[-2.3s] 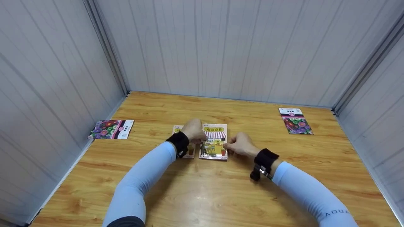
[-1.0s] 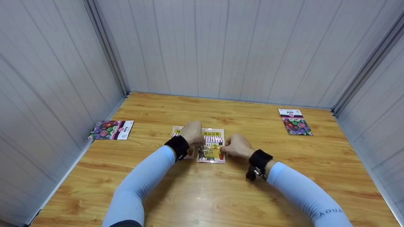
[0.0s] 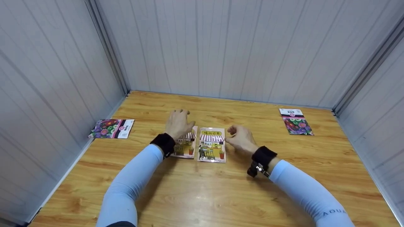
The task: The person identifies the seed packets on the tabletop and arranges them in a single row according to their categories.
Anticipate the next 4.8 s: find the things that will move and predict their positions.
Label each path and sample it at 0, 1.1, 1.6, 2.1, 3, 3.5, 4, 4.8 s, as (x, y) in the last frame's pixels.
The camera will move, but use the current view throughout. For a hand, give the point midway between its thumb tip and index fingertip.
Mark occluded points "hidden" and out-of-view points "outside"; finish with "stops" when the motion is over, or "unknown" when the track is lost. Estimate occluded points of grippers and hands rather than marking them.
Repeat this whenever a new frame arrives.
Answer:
colorful flower seed packet: (112, 129) (112, 129) (113, 128) (113, 126) (114, 119) (121, 120) (125, 117) (143, 110)
left hand: (189, 117) (149, 116) (145, 119) (137, 119) (121, 123) (120, 125) (117, 116) (131, 110)
right hand: (225, 135) (225, 135) (225, 136) (226, 136) (233, 135) (233, 137) (234, 135) (234, 133)

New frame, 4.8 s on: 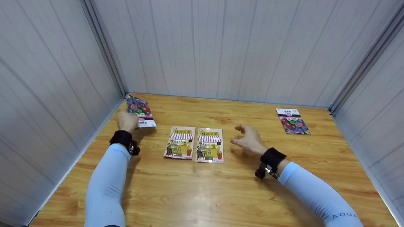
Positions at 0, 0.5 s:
colorful flower seed packet: (141, 112) (152, 108)
left hand: (129, 113) (139, 109)

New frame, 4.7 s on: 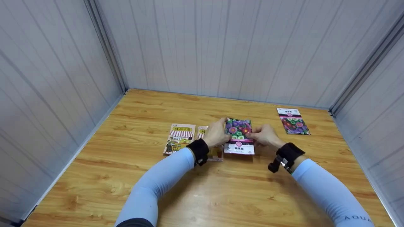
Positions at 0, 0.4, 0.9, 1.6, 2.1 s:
colorful flower seed packet: (239, 136) (240, 142) (240, 147) stops
left hand: (227, 128) (228, 140) (227, 143) (229, 143) (230, 144)
right hand: (246, 136) (248, 142) (247, 146) stops

